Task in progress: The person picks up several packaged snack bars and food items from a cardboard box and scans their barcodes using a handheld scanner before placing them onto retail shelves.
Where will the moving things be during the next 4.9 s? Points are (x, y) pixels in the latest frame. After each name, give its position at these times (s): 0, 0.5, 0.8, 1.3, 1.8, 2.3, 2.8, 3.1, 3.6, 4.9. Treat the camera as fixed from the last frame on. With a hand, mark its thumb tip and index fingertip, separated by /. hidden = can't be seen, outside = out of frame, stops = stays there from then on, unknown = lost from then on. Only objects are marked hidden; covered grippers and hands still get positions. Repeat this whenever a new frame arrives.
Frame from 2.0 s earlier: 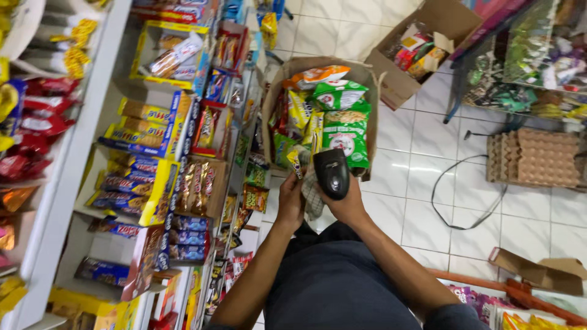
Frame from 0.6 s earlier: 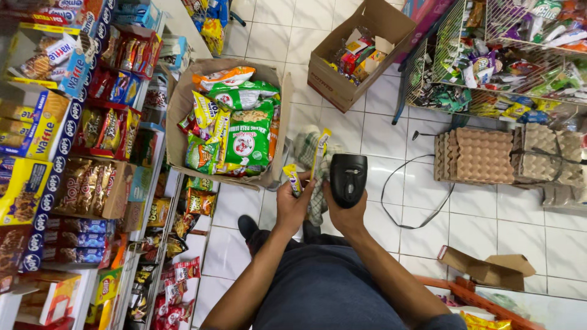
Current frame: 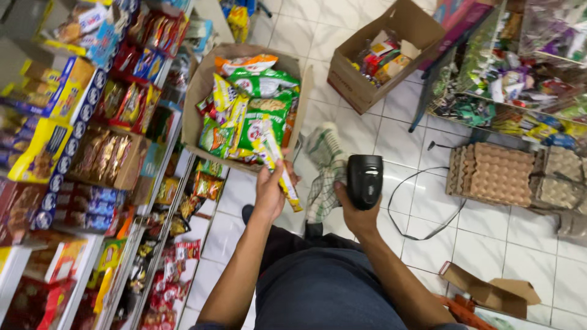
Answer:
black handheld barcode scanner: (364, 181) (297, 202) (298, 197) (284, 196) (261, 192) (292, 149) (269, 171) (258, 152) (258, 165) (144, 294)
green and white checkered cloth: (325, 172) (303, 147) (288, 164) (276, 189) (264, 179) (276, 132) (262, 122) stops
pair of yellow wafer stick packs: (277, 165) (269, 147) (263, 172) (248, 183) (231, 169) (234, 179) (231, 192) (241, 204) (212, 206) (124, 268)
left hand: (279, 159)/(288, 150) (274, 165)/(283, 156) (278, 185)/(281, 174) (262, 182)/(260, 185) (244, 170)/(244, 168) (228, 169)/(236, 164) (228, 182)/(236, 179) (246, 196)/(249, 189) (208, 202)/(211, 190) (120, 271)/(122, 253)
right hand: (335, 185)/(342, 181) (297, 203)/(295, 177) (296, 205)/(296, 178) (281, 213)/(279, 185) (261, 212)/(258, 183) (276, 160)/(285, 155) (252, 190)/(252, 175) (243, 171)/(243, 158) (246, 187)/(243, 174) (132, 320)/(138, 299)

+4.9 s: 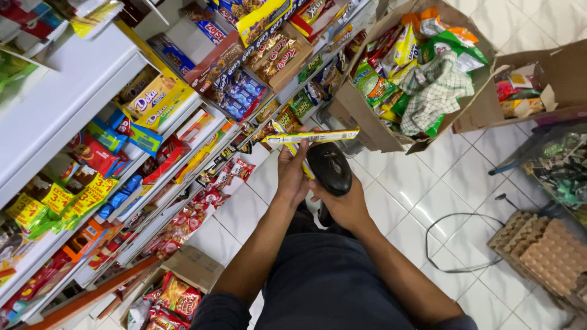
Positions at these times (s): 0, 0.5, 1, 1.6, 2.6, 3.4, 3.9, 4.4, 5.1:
black handheld barcode scanner: (329, 169) (341, 166) (378, 141) (483, 74) (427, 98) (410, 74) (377, 52) (365, 63) outside
pair of yellow wafer stick packs: (305, 142) (303, 141) (320, 120) (364, 105) (368, 80) (358, 73) (328, 45) (321, 50) outside
left hand: (305, 142)/(306, 129) (299, 138)/(301, 127) (305, 112)/(310, 108) (305, 94)/(314, 98) (375, 59)/(380, 66) (368, 57)/(373, 57) (300, 28)/(323, 25) (312, 32)/(319, 27) outside
right hand: (312, 186)/(317, 172) (318, 179)/(331, 160) (357, 158)/(363, 154) (447, 91)/(460, 74) (423, 124)/(415, 103) (398, 99)/(398, 84) (357, 76)/(359, 62) (345, 82)/(350, 72) outside

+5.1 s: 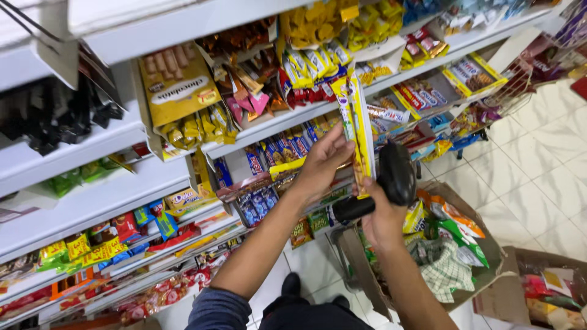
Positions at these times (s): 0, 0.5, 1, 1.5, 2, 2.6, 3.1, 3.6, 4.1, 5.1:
black handheld barcode scanner: (394, 175) (406, 146) (409, 116) (405, 102) (405, 104) (424, 288) (444, 290) (441, 290) (447, 293) (432, 279)
green and white checkered cloth: (444, 270) (444, 270) (444, 270) (444, 270) (444, 270) (444, 270) (444, 270) (435, 259) (436, 260) (422, 257)
pair of yellow wafer stick packs: (355, 130) (354, 95) (353, 82) (338, 61) (338, 61) hidden hidden hidden hidden hidden
single yellow wafer stick pack: hidden hidden hidden hidden hidden hidden hidden (385, 260) (421, 258) (401, 243)
left hand: (354, 142)/(361, 118) (352, 102)/(357, 89) (357, 96)/(374, 91) (332, 83)/(358, 82) (338, 116)/(355, 110) (372, 271)/(374, 267) (386, 277)/(392, 266) (391, 266)/(388, 261) (418, 271)/(418, 268) (406, 256)/(406, 248)
right hand: (364, 182)/(378, 161) (370, 153)/(391, 128) (386, 123)/(388, 104) (393, 118)/(373, 101) (398, 114)/(376, 99) (413, 286)/(404, 277) (424, 286)/(450, 284) (421, 293)/(423, 291) (424, 299)/(433, 290) (408, 282)/(422, 272)

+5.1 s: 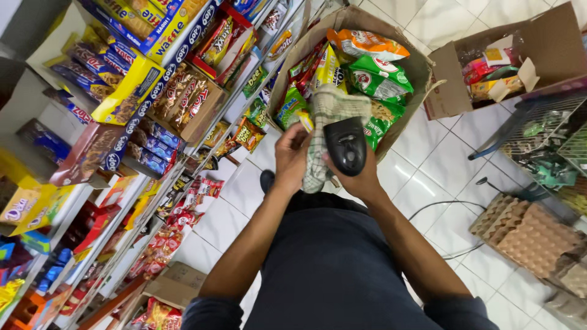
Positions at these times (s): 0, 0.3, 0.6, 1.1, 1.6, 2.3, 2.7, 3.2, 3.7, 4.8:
black handheld barcode scanner: (346, 146) (349, 142) (365, 129) (357, 147) (358, 152) (284, 209) (303, 210) (278, 202) (252, 137) (53, 21)
green and white checkered cloth: (327, 128) (326, 145) (330, 131) (327, 139) stops
single yellow wafer stick pack: (305, 122) (279, 135) (279, 138) (288, 138) (289, 152) (269, 174) (260, 192) (242, 178) (175, 118) outside
left hand: (315, 134)/(314, 124) (267, 127)/(265, 123) (266, 129)/(263, 128) (266, 140)/(266, 143) (276, 157)/(278, 148) (256, 177)/(259, 169) (263, 203)/(260, 196) (251, 204)/(252, 190) (172, 167)/(154, 143) outside
right hand: (323, 161)/(335, 144) (340, 161)/(350, 137) (346, 141)/(360, 127) (334, 152)/(345, 143) (332, 156)/(336, 151) (264, 220)/(271, 220) (280, 213)/(286, 206) (248, 217)/(263, 194) (223, 170)/(225, 148) outside

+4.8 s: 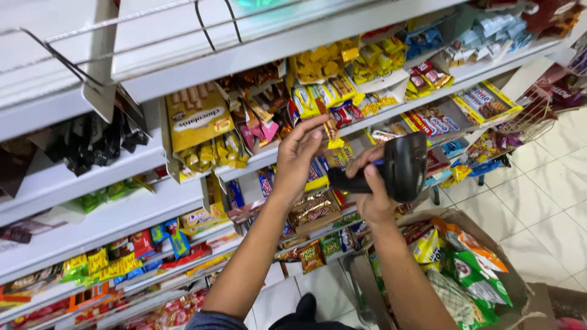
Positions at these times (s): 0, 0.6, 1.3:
black handheld barcode scanner: (402, 168) (415, 230) (464, 299)
green and white checkered cloth: (451, 298) (451, 298) (442, 270)
left hand: (319, 133)/(326, 118) (383, 232)/(384, 220) (424, 300)/(428, 294)
right hand: (364, 163)/(368, 151) (394, 235)/(397, 226) (442, 297)/(445, 296)

